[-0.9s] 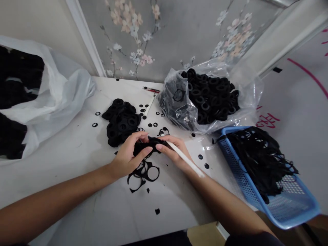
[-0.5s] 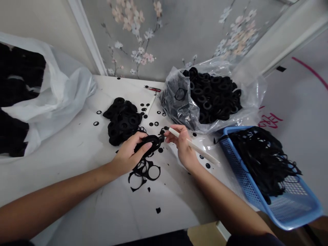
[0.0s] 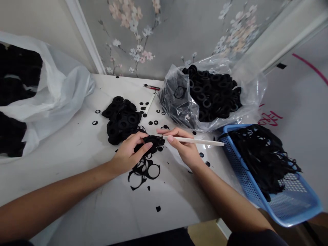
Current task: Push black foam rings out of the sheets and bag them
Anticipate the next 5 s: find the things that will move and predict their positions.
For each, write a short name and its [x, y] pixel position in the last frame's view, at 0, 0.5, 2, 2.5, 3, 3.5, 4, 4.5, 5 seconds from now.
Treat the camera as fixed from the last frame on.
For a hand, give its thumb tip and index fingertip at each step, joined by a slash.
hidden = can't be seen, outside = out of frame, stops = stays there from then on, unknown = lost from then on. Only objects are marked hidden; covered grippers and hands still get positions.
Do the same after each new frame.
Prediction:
white stick tool: [194, 141] [194, 142] [192, 144] [186, 154] [199, 142] [184, 145] [171, 156] [182, 148] [177, 153]
black die-cut foam sheet: [151, 143] [151, 145] [148, 145] [151, 149] [137, 145] [135, 147] [131, 149] stops
black foam ring: hidden hidden hidden hidden hidden hidden [127, 165] [96, 146] [96, 154]
left hand: [151, 144]/[149, 141] [151, 144]/[150, 141] [145, 146]/[153, 145] [148, 150]/[149, 153] unknown
right hand: [166, 137]/[164, 138] [164, 139]/[163, 141] [162, 140]/[164, 143] [162, 140]/[162, 145] [173, 130]/[175, 133] [155, 144]/[160, 150] [143, 166]/[147, 165] [152, 147]/[159, 153] [150, 150]/[154, 153]

